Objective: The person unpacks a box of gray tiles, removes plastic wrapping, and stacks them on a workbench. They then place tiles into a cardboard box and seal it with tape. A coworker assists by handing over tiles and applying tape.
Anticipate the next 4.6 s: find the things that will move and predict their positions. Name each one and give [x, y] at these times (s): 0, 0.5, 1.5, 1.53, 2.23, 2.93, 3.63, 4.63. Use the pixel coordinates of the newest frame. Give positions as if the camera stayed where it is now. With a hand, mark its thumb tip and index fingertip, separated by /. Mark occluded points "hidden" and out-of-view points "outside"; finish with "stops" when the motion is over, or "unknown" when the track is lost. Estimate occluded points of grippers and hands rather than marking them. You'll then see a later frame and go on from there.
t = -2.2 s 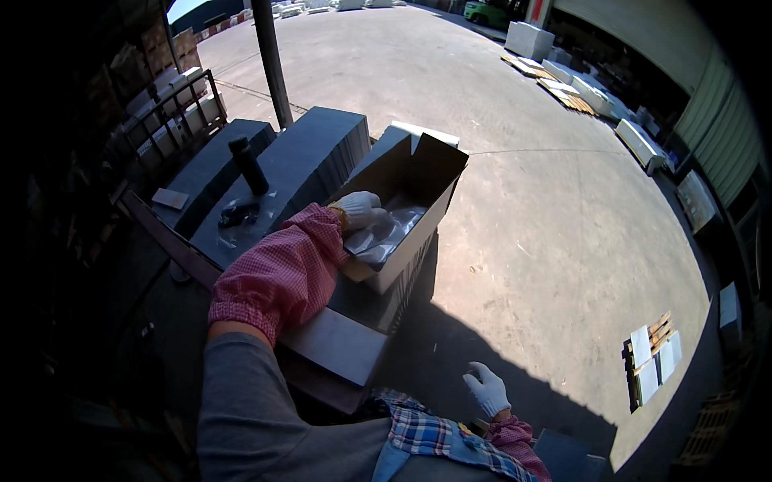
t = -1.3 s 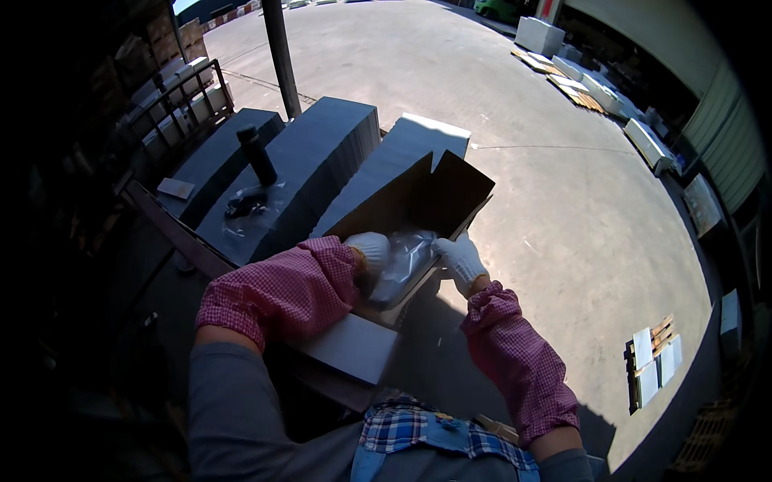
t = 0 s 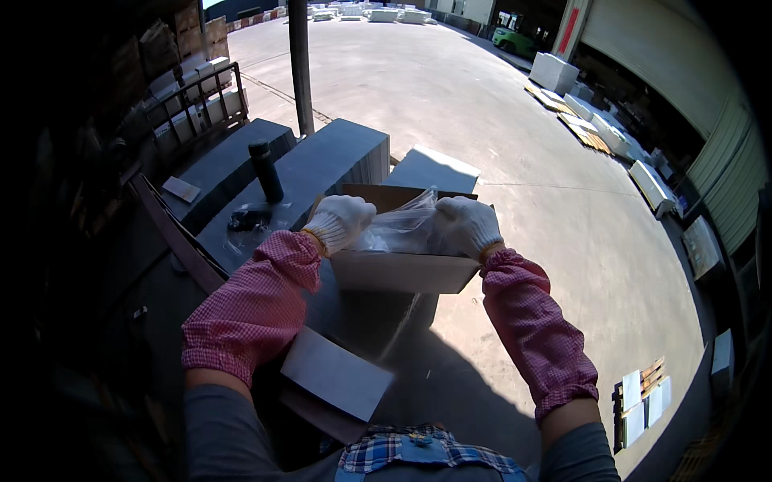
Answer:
bundle of clear plastic sheets: [398, 227] [429, 234] [400, 228] [401, 229] [417, 247] [427, 251] [417, 239] [417, 245]
left hand: [365, 220]/[359, 219] [343, 249]/[326, 225] [348, 161]/[329, 204] [356, 169]/[338, 209] [382, 230]/[367, 237] [390, 239]/[381, 247] [361, 259]/[364, 258] [360, 257]/[367, 260]
right hand: [440, 215]/[440, 207] [456, 187]/[450, 179] [421, 213]/[413, 202] [422, 213]/[414, 202] [416, 216]/[406, 210] [409, 233]/[399, 224] [451, 136]/[437, 140] [443, 152]/[448, 152]

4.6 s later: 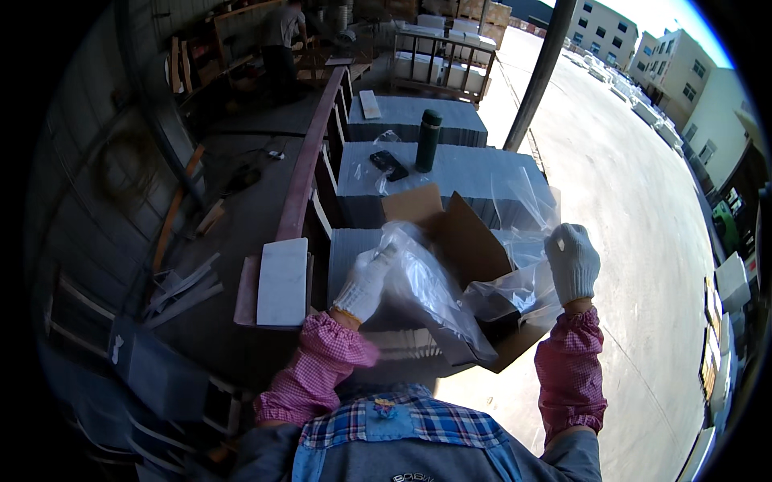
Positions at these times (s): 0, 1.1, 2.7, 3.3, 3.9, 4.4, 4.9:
bundle of clear plastic sheets: [446, 287] [452, 292] [473, 243] [439, 273] [436, 274] [443, 262] [459, 274]
left hand: [392, 247]/[402, 258] [417, 248]/[422, 253] [448, 230]/[446, 223] [413, 221]/[425, 220] [388, 219]/[401, 215] [397, 225]/[405, 216] [458, 259]/[459, 241]
right hand: [551, 236]/[557, 241] [471, 265]/[470, 256] [526, 224]/[530, 225] [446, 282]/[448, 275] [478, 289]/[483, 267] [493, 239]/[497, 241] [474, 231]/[465, 246]

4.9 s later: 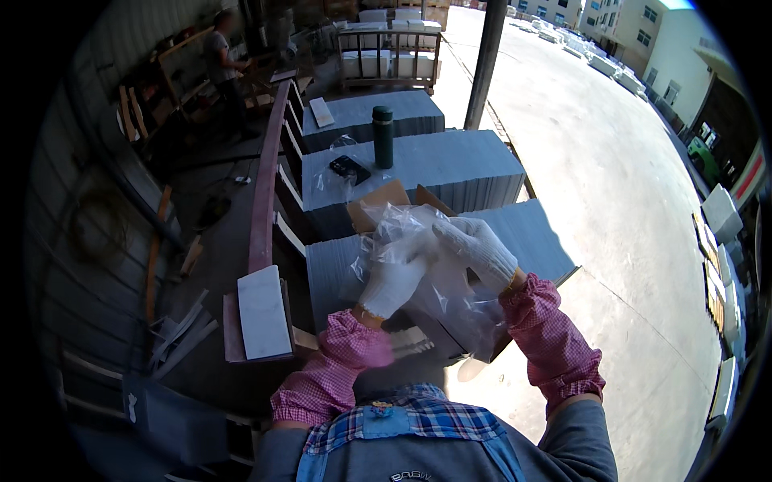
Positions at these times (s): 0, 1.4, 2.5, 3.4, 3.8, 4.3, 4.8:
bundle of clear plastic sheets: [432, 271] [430, 268] [456, 266] [443, 272] [457, 273] [471, 291] [477, 329]
left hand: [428, 256]/[426, 237] [390, 242]/[392, 236] [466, 247]/[465, 239] [472, 308]/[460, 291] [484, 297]/[472, 278] [473, 318]/[472, 296] [510, 344]/[527, 310]
right hand: [437, 225]/[432, 241] [458, 244]/[460, 235] [515, 277]/[514, 268] [521, 289]/[524, 278] [553, 307]/[565, 289] [519, 355]/[525, 340] [486, 388]/[495, 379]

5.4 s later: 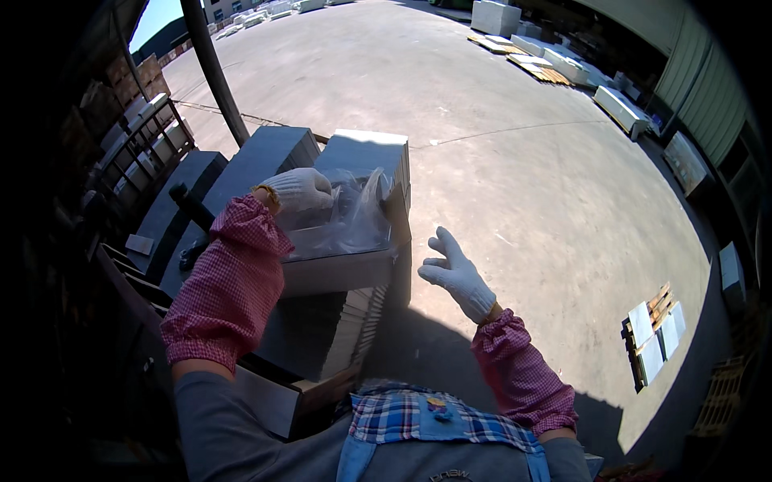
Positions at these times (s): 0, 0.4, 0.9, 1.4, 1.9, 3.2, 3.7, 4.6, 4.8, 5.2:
bundle of clear plastic sheets: [344, 217] [328, 224] [323, 218] [333, 228] [316, 229] hidden hidden hidden hidden hidden
single clear plastic sheet: hidden hidden [344, 202] [359, 213] [403, 216] [523, 406] [501, 456] [528, 476] [537, 475] [530, 469]
left hand: [334, 205]/[328, 203] [345, 244]/[351, 190] [321, 172]/[305, 157] [340, 224]/[330, 219] [283, 259]/[281, 260] [483, 357]/[552, 331] [498, 440]/[498, 434] [567, 443]/[567, 436] [571, 451]/[578, 443] outside
right hand: [424, 268]/[438, 232] [353, 214]/[370, 177] [363, 212]/[370, 223] [384, 198]/[386, 217] [517, 215]/[509, 215] [550, 414]/[546, 409] outside/[520, 478] outside stops

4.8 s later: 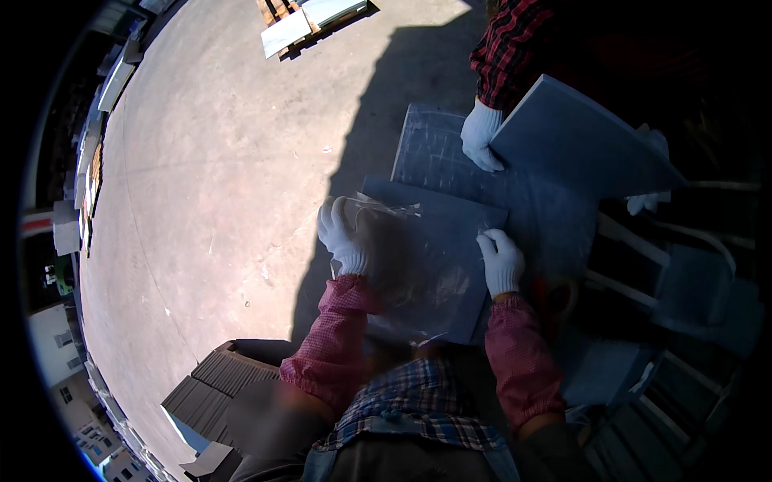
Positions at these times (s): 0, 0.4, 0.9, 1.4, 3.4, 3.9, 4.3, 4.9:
left hand: [370, 213]/[355, 201] [445, 275]/[441, 241] [459, 268]/[442, 228] [376, 177]/[349, 156] [354, 277]/[361, 281] [335, 262]/[360, 267] [357, 263]/[373, 267] [342, 298]/[341, 306]
right hand: [482, 236]/[486, 234] [490, 231]/[494, 230] [460, 263]/[473, 242] [428, 250]/[445, 222] [532, 208]/[534, 205] [576, 216]/[575, 210] [540, 279]/[544, 266] [506, 385]/[514, 373]

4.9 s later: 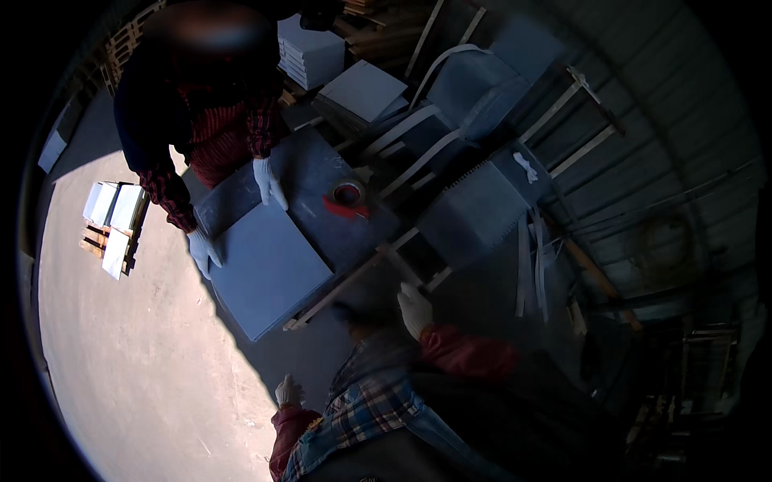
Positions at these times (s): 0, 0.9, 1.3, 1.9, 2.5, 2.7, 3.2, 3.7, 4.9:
gray square tile: [521, 172] [521, 172] [521, 172] [521, 172] [521, 172] [521, 172] [522, 167] [517, 175] [518, 196]
loose white work glove: [526, 167] [526, 167] [526, 167] [526, 167] [526, 167] [518, 160] [533, 187] [541, 199] [564, 199]
left hand: [288, 370]/[293, 376] [363, 339]/[362, 345] [400, 322]/[396, 327] [396, 316]/[393, 325] [480, 218]/[473, 220] [481, 200]/[473, 198] [492, 165]/[484, 161] [490, 164]/[480, 165] [499, 197]/[492, 215]
right hand: [403, 291]/[404, 282] [490, 265]/[490, 263] [491, 268]/[488, 268] [499, 254]/[495, 255] [522, 184]/[527, 178] [515, 178]/[521, 167] [531, 200]/[534, 197] [533, 204]/[531, 208] [553, 207]/[549, 205]

